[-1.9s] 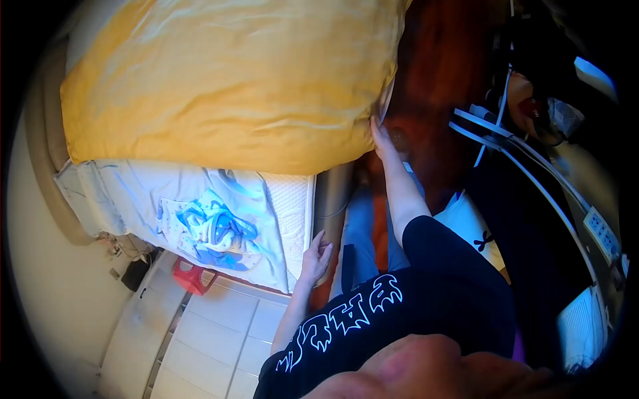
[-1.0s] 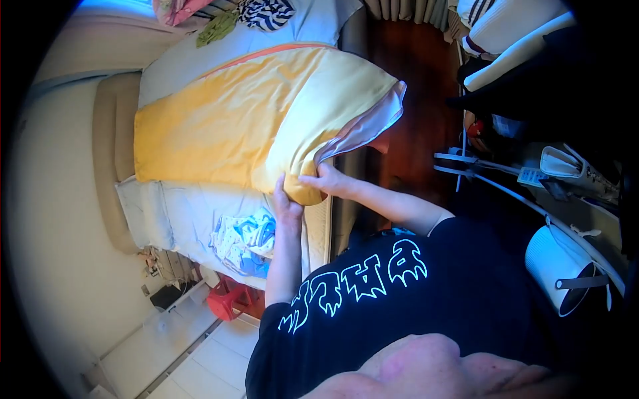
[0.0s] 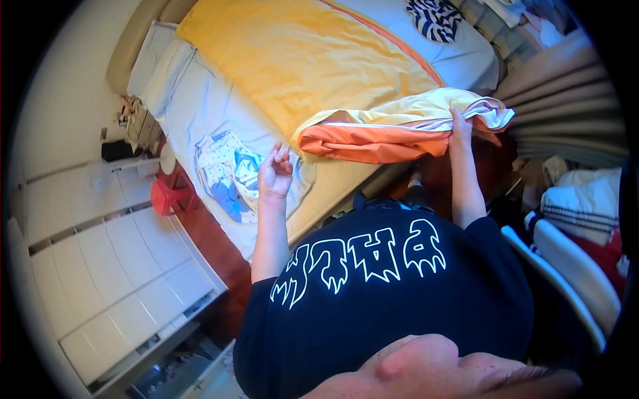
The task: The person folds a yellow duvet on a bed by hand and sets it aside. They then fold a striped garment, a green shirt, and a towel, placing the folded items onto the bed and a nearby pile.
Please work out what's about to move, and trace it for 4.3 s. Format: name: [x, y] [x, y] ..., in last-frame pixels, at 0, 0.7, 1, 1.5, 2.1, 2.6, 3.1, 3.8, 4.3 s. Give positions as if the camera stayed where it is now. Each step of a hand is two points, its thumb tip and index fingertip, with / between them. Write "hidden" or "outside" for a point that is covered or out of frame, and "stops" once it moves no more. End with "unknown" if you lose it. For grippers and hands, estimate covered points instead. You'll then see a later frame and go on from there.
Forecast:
yellow duvet: [324, 75] [334, 71] [320, 80] [319, 83] [320, 80] [322, 79] [340, 71] [354, 69] [350, 68]
left hand: [274, 150]/[278, 143] [326, 156]/[305, 144] [327, 157]/[320, 150] [347, 162]/[344, 159] [342, 143]/[354, 149] [344, 140]/[353, 148] [309, 151]/[317, 162] [289, 189]/[299, 197] [324, 207]/[327, 219]
right hand: [451, 107]/[461, 99] [440, 94]/[444, 81] [434, 92]/[438, 78] [432, 90]/[431, 88] [363, 138]/[359, 137] [366, 136]/[363, 134] [481, 87]/[481, 86] [484, 116]/[481, 136] [474, 117]/[459, 122]

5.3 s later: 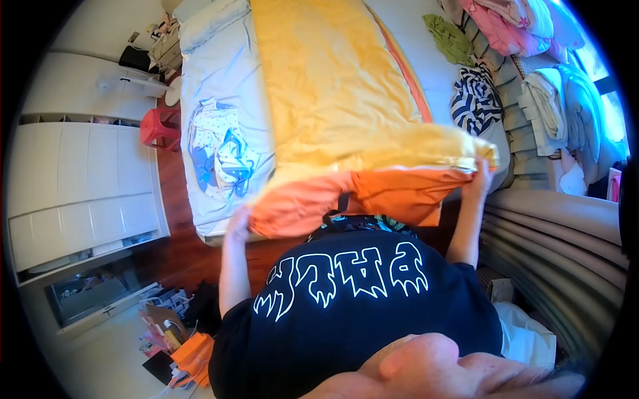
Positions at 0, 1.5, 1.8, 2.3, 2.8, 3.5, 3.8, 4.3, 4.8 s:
yellow duvet: [339, 100] [348, 99] [354, 107] [359, 117] [354, 111] [353, 121] [344, 99] [347, 105] [343, 99]
left hand: [254, 204]/[259, 202] [259, 177]/[271, 173] [285, 176]/[275, 183] [315, 190]/[306, 192] [288, 203]/[287, 199] [267, 200]/[274, 198] [259, 158]/[252, 161] [298, 167]/[294, 170] [271, 185]/[274, 183]
right hand: [479, 159]/[482, 151] [477, 120]/[477, 118] [452, 141]/[462, 141] [438, 148]/[440, 149] [451, 149]/[456, 148] [464, 146]/[463, 139] [441, 115]/[448, 109] [426, 129]/[423, 136] [442, 131]/[441, 133]

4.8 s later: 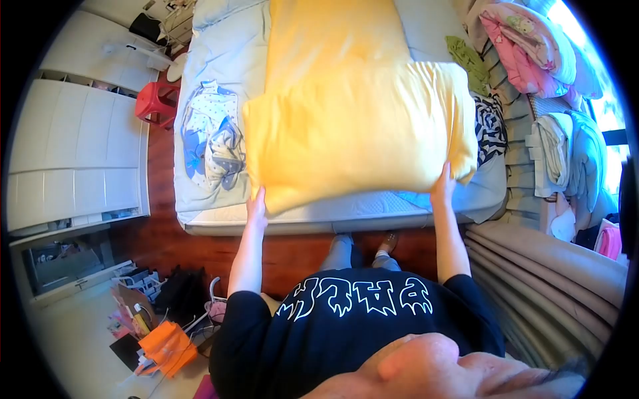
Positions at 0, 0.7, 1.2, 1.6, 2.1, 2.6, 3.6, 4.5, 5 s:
yellow duvet: [354, 110] [351, 136] [346, 116] [349, 123] [349, 123] [348, 126] [349, 175] [350, 112] [345, 110]
left hand: [262, 186]/[265, 184] [241, 184]/[247, 183] [278, 186]/[265, 191] [277, 172]/[278, 175] [265, 179]/[270, 179] [267, 192]/[270, 200] [226, 194]/[233, 192] [317, 171]/[315, 149] [354, 186]/[358, 163]
right hand: [449, 161]/[446, 162] [459, 170]/[453, 170] [431, 186]/[430, 195] [415, 151]/[421, 159] [438, 138]/[441, 142] [447, 166]/[442, 168] [469, 165]/[459, 163] [399, 158]/[403, 140] [483, 197]/[496, 184]

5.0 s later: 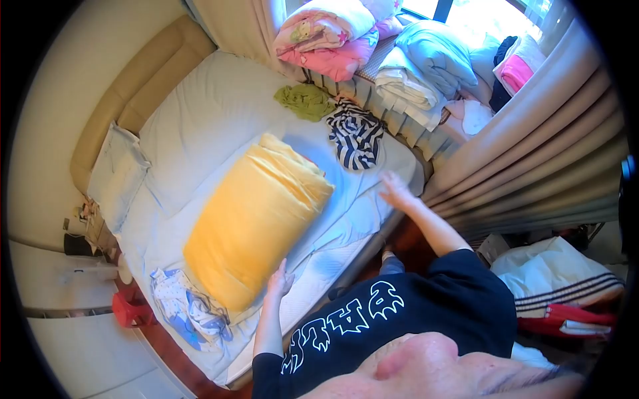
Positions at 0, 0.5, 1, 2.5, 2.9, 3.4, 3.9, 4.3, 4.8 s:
yellow duvet: [257, 219] [257, 219] [257, 219] [257, 219] [257, 219] [257, 230] [261, 224] [298, 250] [325, 158]
blue-grey pillow: [437, 57] [436, 57] [436, 42] [263, 74] [250, 124] stops
left hand: [293, 276]/[282, 259] [360, 222]/[350, 209] [360, 216]/[351, 209] [238, 57]/[250, 49] [226, 264]/[217, 278] [216, 299]/[217, 308] [228, 290]/[231, 292] [254, 304]/[258, 306] [270, 260]/[266, 256]
right hand: [381, 193]/[380, 174] [432, 70]/[438, 48] [466, 28]/[466, 28] [285, 58]/[269, 50] [308, 157]/[312, 141] [296, 175]/[304, 166] [295, 178]/[300, 179] [333, 201]/[338, 204] [390, 77]/[377, 79]

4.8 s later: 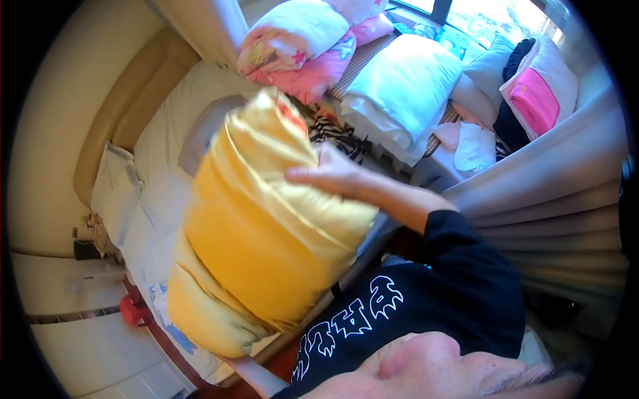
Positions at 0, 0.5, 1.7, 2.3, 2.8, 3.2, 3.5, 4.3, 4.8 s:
yellow duvet: [265, 229] [404, 41] [380, 64] stops
navy and white striped garment: [334, 133] [334, 133] [334, 133] [290, 155] [215, 258] [147, 349] [192, 363] [130, 282] [162, 307]
left hand: [218, 321]/[220, 312] [363, 120]/[357, 118] [325, 257]/[324, 257] [316, 281]/[319, 282] [258, 280]/[254, 264] [226, 314]/[222, 297] [231, 320]/[228, 309] [208, 264]/[199, 260] [217, 291]/[216, 286]
right hand: [291, 179]/[285, 170] outside [372, 181]/[369, 172] [306, 189]/[304, 191] [285, 303]/[283, 308] [276, 268]/[256, 248] [282, 231]/[282, 232] [177, 266]/[176, 271] [244, 221]/[232, 220]

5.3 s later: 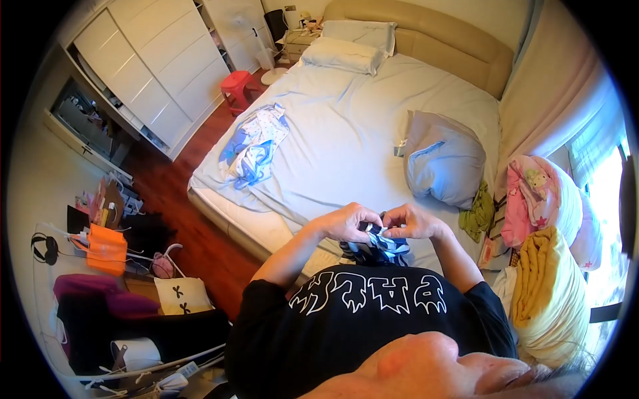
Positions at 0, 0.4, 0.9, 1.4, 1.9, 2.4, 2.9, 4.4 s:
navy and white striped garment: [376, 245] [360, 218] [381, 212] [379, 164] [413, 137] [408, 191] [407, 160] [388, 192]
left hand: [375, 242]/[380, 233] [296, 188]/[298, 186] [380, 182]/[391, 156] [327, 105]/[322, 104] [307, 51]/[311, 37] [367, 172]/[363, 168] [312, 77]/[316, 62] [309, 113]/[326, 118]
right hand: [386, 235]/[387, 230] [432, 219]/[433, 217] [401, 149]/[401, 147] [484, 121]/[490, 116] [540, 106]/[544, 95] [495, 137]/[489, 138] [526, 143]/[532, 137] [445, 182]/[449, 167]

